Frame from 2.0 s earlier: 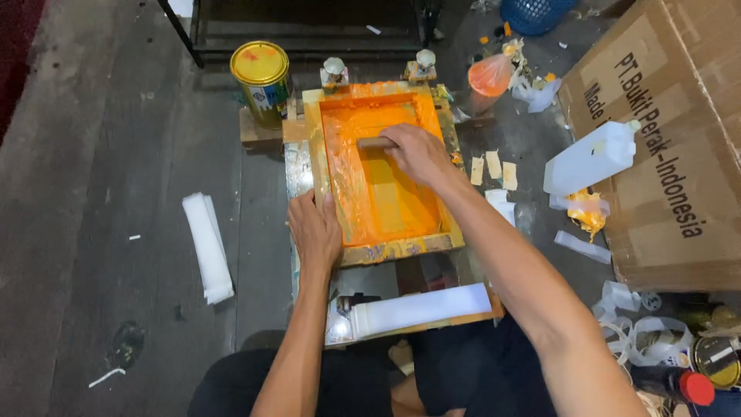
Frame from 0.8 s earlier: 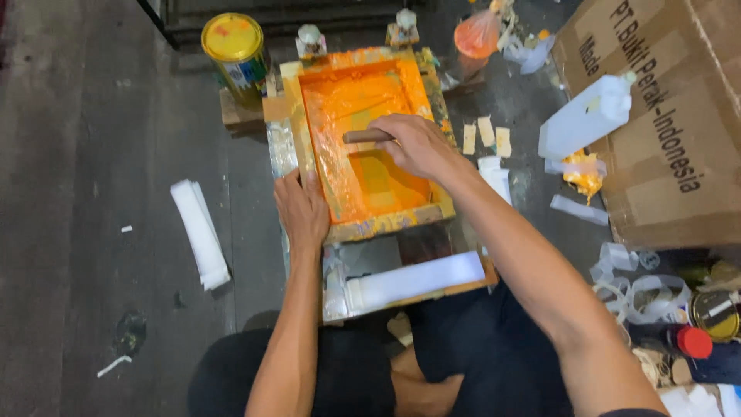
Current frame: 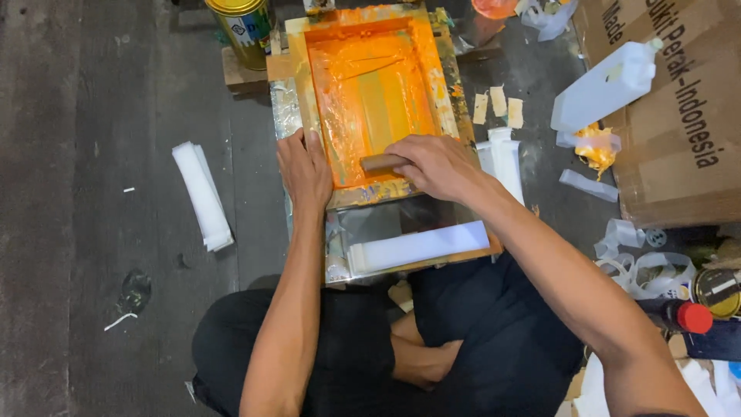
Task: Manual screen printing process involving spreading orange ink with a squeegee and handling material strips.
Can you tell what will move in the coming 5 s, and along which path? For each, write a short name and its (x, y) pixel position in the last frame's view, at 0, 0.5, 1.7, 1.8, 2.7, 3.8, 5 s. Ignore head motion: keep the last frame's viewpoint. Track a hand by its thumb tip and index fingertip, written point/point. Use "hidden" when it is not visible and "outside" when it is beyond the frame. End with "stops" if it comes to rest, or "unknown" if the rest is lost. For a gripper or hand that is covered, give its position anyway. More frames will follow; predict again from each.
wooden squeegee: (388, 162) (394, 170) (395, 159) (396, 165) (376, 87) (373, 85) (396, 149)
right hand: (397, 166)/(393, 161) (405, 176)/(405, 178) (405, 164)/(397, 157) (407, 169)/(399, 163) (382, 96)/(372, 83) (382, 93)/(372, 83) (404, 157)/(399, 152)

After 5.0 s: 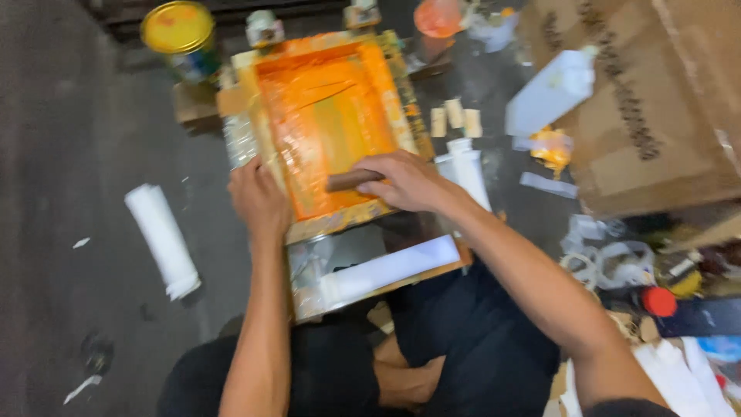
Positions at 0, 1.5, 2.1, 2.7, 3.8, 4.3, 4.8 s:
wooden squeegee: (354, 180) (349, 188) (328, 120) (353, 195) (350, 193) (341, 164) (330, 123)
right hand: (363, 187)/(357, 182) (361, 195)/(347, 190) (339, 126)/(325, 115) (364, 202)/(354, 198) (363, 198)/(345, 188) (355, 170)/(340, 165) (341, 129)/(326, 118)

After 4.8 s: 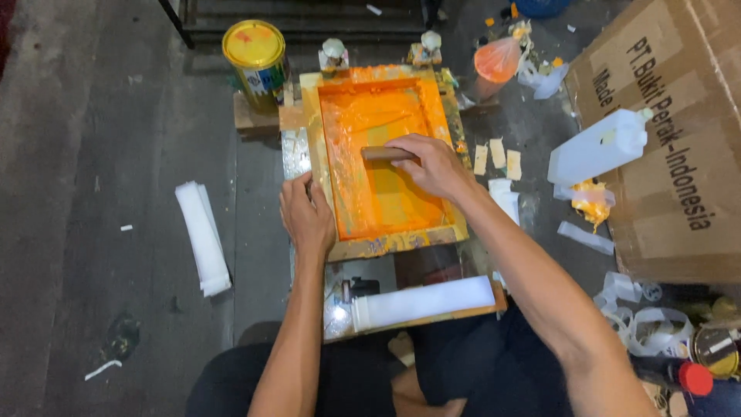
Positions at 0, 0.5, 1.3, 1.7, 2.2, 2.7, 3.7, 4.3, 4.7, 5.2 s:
wooden squeegee: (388, 154) (403, 223) (384, 139) (393, 193) (403, 221) (451, 182) (454, 186) (451, 180) stops
wooden printing screen with orange ink: (382, 159) (382, 159) (382, 159) (382, 159) (382, 159) (382, 159) (392, 159) (387, 135) (391, 135) (375, 158)
translucent white strip: hidden hidden hidden hidden hidden hidden hidden (394, 225) (394, 227) (446, 320)
left hand: (315, 183)/(315, 177) (313, 185)/(314, 175) (313, 189)/(314, 180) (316, 184)/(316, 178) (315, 184)/(314, 175) (317, 182)/(317, 173) (347, 260)/(331, 231) (325, 216)/(298, 183) (325, 215)/(296, 182) (339, 257)/(330, 234)
right hand: (398, 161)/(386, 148) (415, 231)/(400, 219) (391, 147)/(380, 133) (403, 200)/(390, 190) (413, 230)/(399, 222) (452, 195)/(467, 180) (468, 217)/(482, 206) (427, 251)/(425, 241) (401, 246)/(395, 242) (495, 293)/(489, 302)

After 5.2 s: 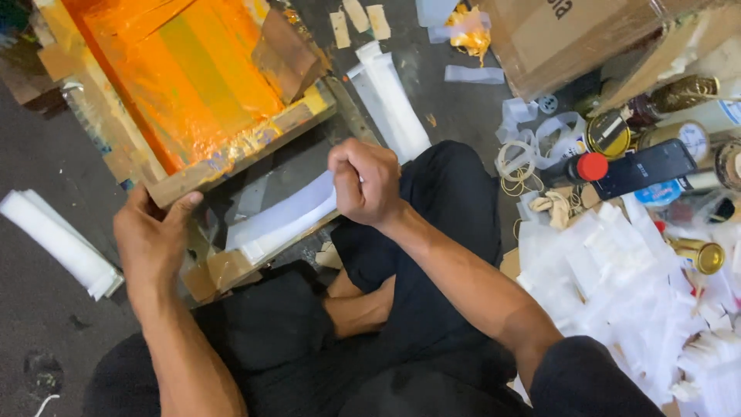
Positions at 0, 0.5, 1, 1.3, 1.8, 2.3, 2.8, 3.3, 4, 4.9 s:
translucent white strip: (289, 214) (287, 143) outside outside (74, 220) (74, 202) (77, 198) (34, 200) (67, 225) hidden
left hand: (194, 202)/(172, 182) (210, 199)/(168, 188) outside/(3, 201) (33, 233)/(20, 233) (78, 254)/(83, 257) (95, 250)/(64, 249) (105, 249)/(77, 246) (104, 248)/(78, 246) (83, 256)/(75, 245) (82, 235)/(28, 239)
right hand: (342, 164)/(337, 175) (333, 111)/(320, 116) (41, 204)/(22, 201) (88, 252)/(64, 240) (82, 249)/(67, 243) (109, 228)/(121, 205) (118, 225)/(129, 207) (52, 204)/(47, 195) (119, 228)/(121, 220) (147, 214)/(149, 218)

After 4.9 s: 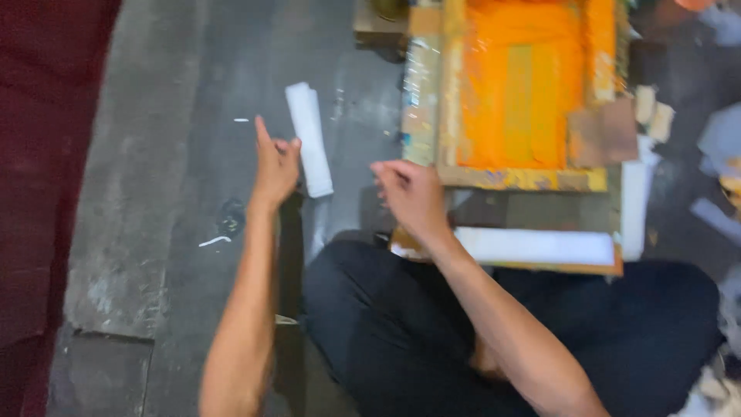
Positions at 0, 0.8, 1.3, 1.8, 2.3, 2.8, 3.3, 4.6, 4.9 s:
wooden printing screen with orange ink: (527, 81) (527, 81) (527, 81) (527, 81) (527, 81) (501, 61) outside (565, 1) outside
translucent white strip: (535, 247) (519, 244) (553, 241) (632, 206) (653, 174) (541, 262) (515, 124) (492, 117) (492, 117)
left hand: (295, 144)/(258, 122) (493, 241)/(490, 234) (511, 228)/(507, 226) (513, 228)/(516, 224) (506, 196)/(498, 171) (437, 173)/(411, 128) (467, 51)/(412, 1) (470, 64)/(412, 7) (469, 66)/(411, 5)
right hand: (380, 171)/(374, 173) (566, 231)/(572, 221) (597, 230)/(622, 215) (635, 203)/(615, 211) (630, 203)/(619, 199) (547, 258)/(538, 266) (521, 179)/(532, 163) (484, 171)/(473, 157) (484, 172)/(473, 159)

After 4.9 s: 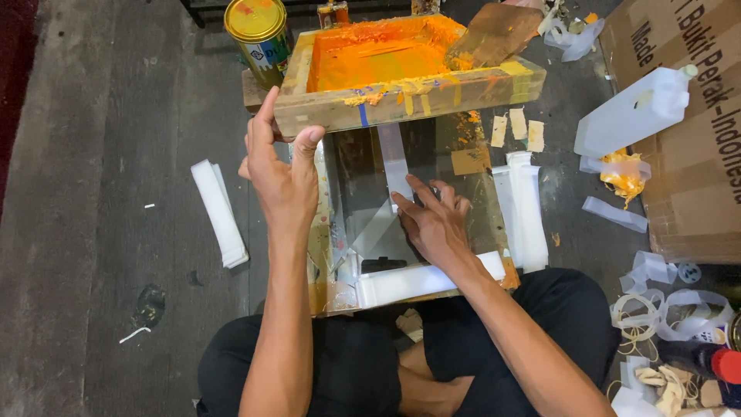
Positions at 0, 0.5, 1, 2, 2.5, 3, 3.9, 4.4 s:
wooden squeegee: (496, 36) (496, 36) (496, 36) (496, 36) (496, 36) (496, 36) (388, 91) (382, 121)
wooden printing screen with orange ink: (399, 70) (399, 68) (400, 68) (400, 69) (403, 76) (392, 111) (389, 121) (389, 121)
left hand: (324, 123)/(274, 87) (325, 121)/(276, 87) (326, 121)/(276, 86) (326, 122)/(275, 86) (335, 143)/(293, 111) (348, 229)/(323, 198) (335, 149)/(319, 143) (335, 144)/(321, 139)
right hand: (401, 211)/(390, 201) (400, 212)/(388, 201) (401, 211)/(389, 200) (400, 210)/(388, 199) (424, 236)/(409, 224) (432, 226)/(420, 212) (398, 112)/(394, 94) (405, 131)/(389, 124)

